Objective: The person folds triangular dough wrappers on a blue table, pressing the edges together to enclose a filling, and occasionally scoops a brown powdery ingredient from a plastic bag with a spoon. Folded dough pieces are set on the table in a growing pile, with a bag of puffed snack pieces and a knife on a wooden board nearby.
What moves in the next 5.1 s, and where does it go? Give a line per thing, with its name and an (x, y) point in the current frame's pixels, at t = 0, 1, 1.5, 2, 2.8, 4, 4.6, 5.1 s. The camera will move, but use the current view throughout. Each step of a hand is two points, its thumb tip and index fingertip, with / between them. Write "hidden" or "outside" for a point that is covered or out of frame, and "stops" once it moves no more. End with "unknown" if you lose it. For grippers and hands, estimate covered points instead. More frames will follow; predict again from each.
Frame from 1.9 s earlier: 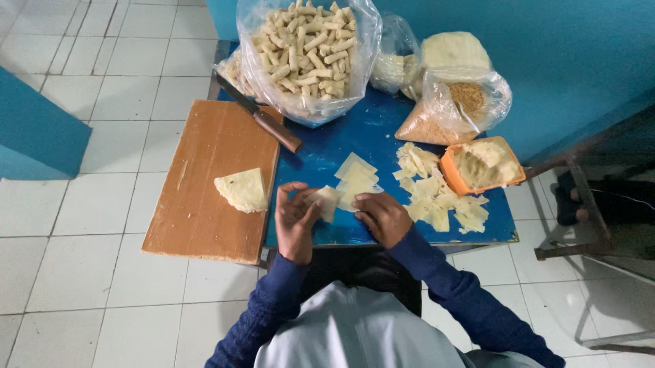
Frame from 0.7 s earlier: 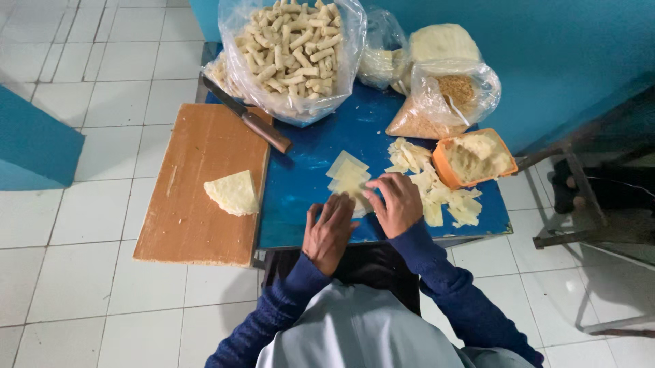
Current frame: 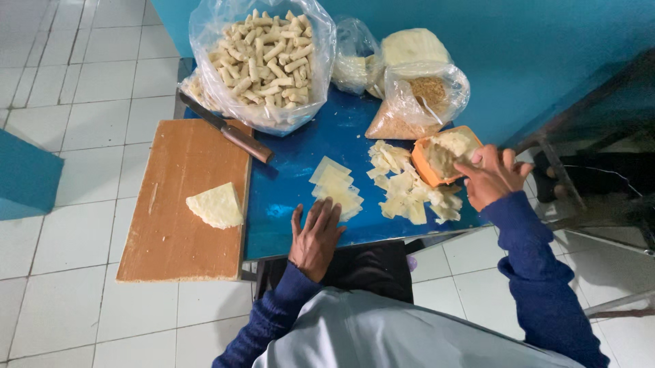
left hand: (342, 229)/(337, 206) (342, 228)/(338, 206) (338, 227)/(332, 202) (340, 228)/(332, 201) (343, 219)/(328, 189) (342, 214)/(329, 190) (341, 223)/(330, 195) (340, 227)/(332, 205)
right hand: (472, 185)/(457, 171) (460, 181)/(454, 170) (387, 204)/(352, 189) (378, 190)/(352, 175) (367, 178)/(338, 165) (362, 159)/(334, 143) (369, 187)/(342, 169) (376, 203)/(344, 186)

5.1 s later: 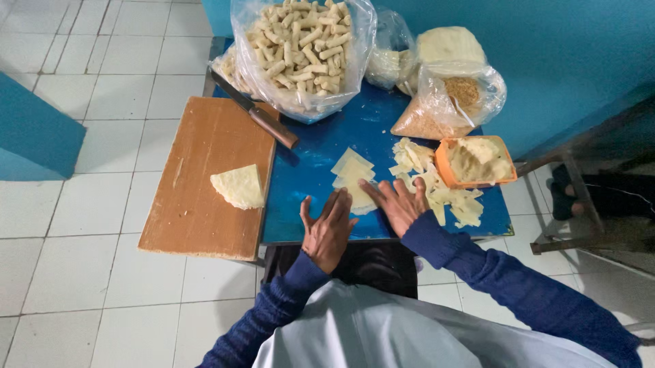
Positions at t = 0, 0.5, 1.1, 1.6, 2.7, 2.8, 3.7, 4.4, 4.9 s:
white plastic spoon: hidden hidden (472, 105) (481, 103) (374, 195) (374, 196) (476, 102) (461, 109) (461, 109)
left hand: (354, 222)/(348, 198) (345, 210)/(336, 197) (341, 210)/(334, 204) (339, 206)/(336, 205) (342, 205)/(335, 196) (339, 202)/(337, 197) (332, 205)/(334, 198) (337, 198)/(336, 195) (346, 200)/(346, 180)
right hand: (392, 201)/(361, 181) (488, 103)/(480, 97) (483, 110)/(482, 106) (498, 111)/(495, 106) (401, 199)/(393, 195) (403, 200)/(393, 195) (494, 114)/(489, 102) (378, 203)/(382, 198) (372, 208)/(370, 195)

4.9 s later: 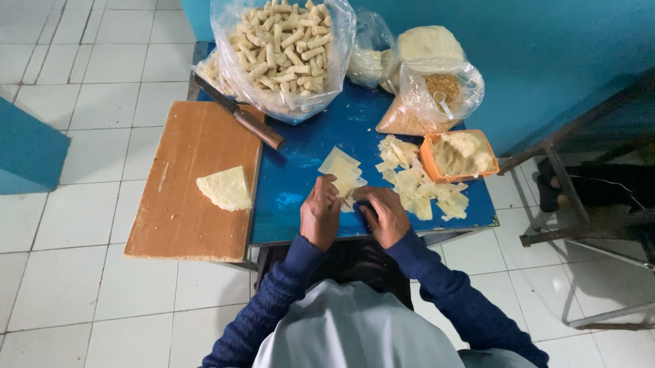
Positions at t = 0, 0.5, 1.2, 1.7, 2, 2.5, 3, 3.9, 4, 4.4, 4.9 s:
white plastic spoon: (444, 105) (444, 105) (444, 105) (444, 105) (444, 105) (444, 105) (444, 105) hidden hidden hidden (453, 95)
triangular dough wrapper: (346, 199) (346, 202) (345, 198) (345, 202) (344, 200) (345, 196) (347, 186) hidden hidden hidden hidden
left hand: (336, 199)/(334, 179) (345, 215)/(338, 190) (340, 197)/(339, 198) (343, 203)/(342, 200) (341, 200)/(343, 199) (340, 190)/(339, 189) (338, 207)/(334, 191) (334, 211)/(338, 195) (334, 210)/(338, 195) (333, 211)/(337, 196) (330, 204)/(319, 193)
right hand: (362, 206)/(359, 193) (359, 208)/(355, 191) (356, 191)/(358, 186) (353, 203)/(351, 196) (350, 202)/(351, 195) (352, 194)/(352, 187) (356, 188)/(341, 169) (420, 58)/(411, 49) (441, 71)/(436, 71) (445, 103)/(445, 99) (457, 90)/(455, 88)

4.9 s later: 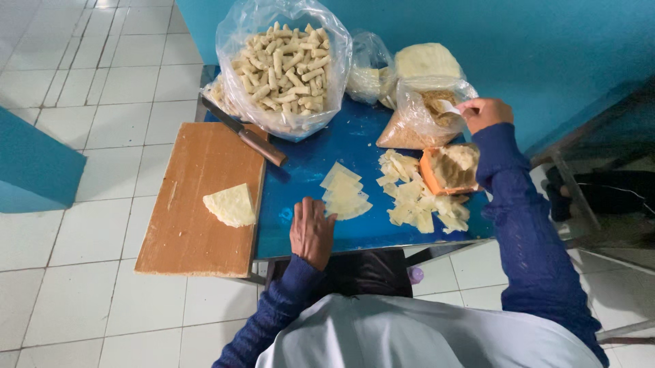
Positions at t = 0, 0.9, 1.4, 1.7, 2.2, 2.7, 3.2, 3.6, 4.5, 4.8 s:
white plastic spoon: (452, 108) (359, 201) (355, 204) (442, 126) (443, 113) stops
left hand: (335, 218)/(323, 207) (335, 210)/(331, 207) (340, 209)/(333, 202) (344, 221)/(336, 206) (339, 212)/(338, 200) (340, 214)/(344, 207) (340, 203)/(340, 207) (343, 202)/(344, 199) (339, 190)/(337, 192) (334, 210)/(335, 200)
right hand: (456, 103)/(454, 101) (376, 201)/(370, 198) (383, 207)/(374, 202) (461, 134)/(456, 134) (391, 196)/(383, 196) (358, 218)/(361, 200) (356, 199)/(359, 197) (349, 200)/(348, 193) (358, 205)/(346, 190) (356, 195)/(340, 180)

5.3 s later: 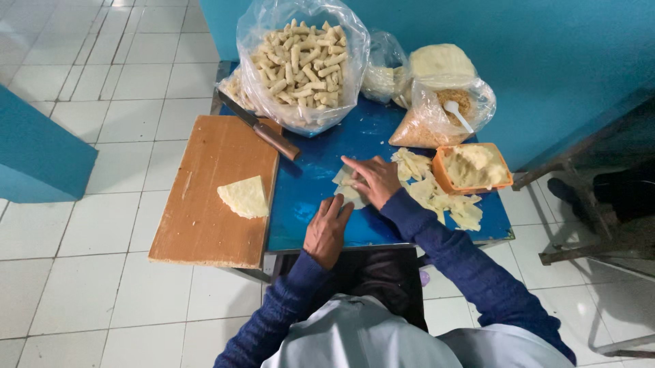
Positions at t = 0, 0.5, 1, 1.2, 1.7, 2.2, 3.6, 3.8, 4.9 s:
white plastic spoon: (456, 113) (455, 112) (454, 110) (459, 108) (459, 111) (474, 119) (373, 191) (442, 141) hidden
left hand: (341, 221)/(349, 204) (339, 220)/(349, 203) (348, 216)/(349, 203) (349, 215)/(349, 204) (348, 217)/(348, 205) (342, 206)/(336, 202) (346, 199)/(340, 185) (348, 199)/(344, 186) (347, 198)/(350, 193)
right hand: (352, 184)/(342, 154) (417, 56)/(407, 35) (458, 111)/(463, 113) (468, 109)/(468, 106) (468, 109)/(464, 107) (488, 126)/(484, 122) (404, 196)/(393, 191) (462, 152)/(454, 150) (380, 198)/(366, 189)

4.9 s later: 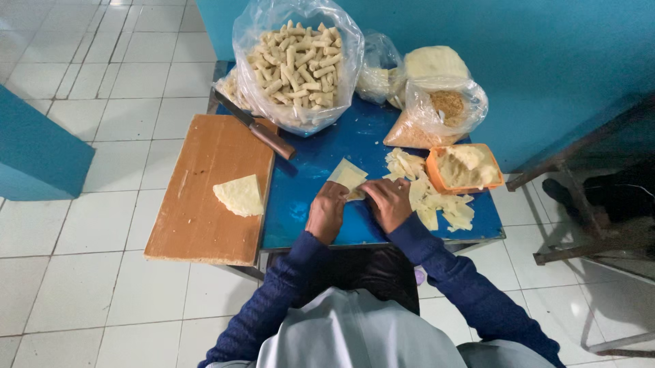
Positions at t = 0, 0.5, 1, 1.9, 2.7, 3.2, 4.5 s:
triangular dough wrapper: (353, 189) (351, 190) (352, 188) (350, 184) (350, 185) (350, 185) (345, 174)
left hand: (343, 197)/(345, 192) (351, 211)/(348, 196) (346, 202)/(348, 196) (340, 187)/(345, 182) (343, 190)/(343, 189) (342, 186)/(340, 186) (336, 217)/(345, 197)
right hand: (375, 198)/(361, 189) (364, 194)/(355, 179) (371, 200)/(361, 174) (354, 184)/(353, 179) (354, 193)/(351, 189) (367, 199)/(350, 189) (341, 177)/(325, 146)

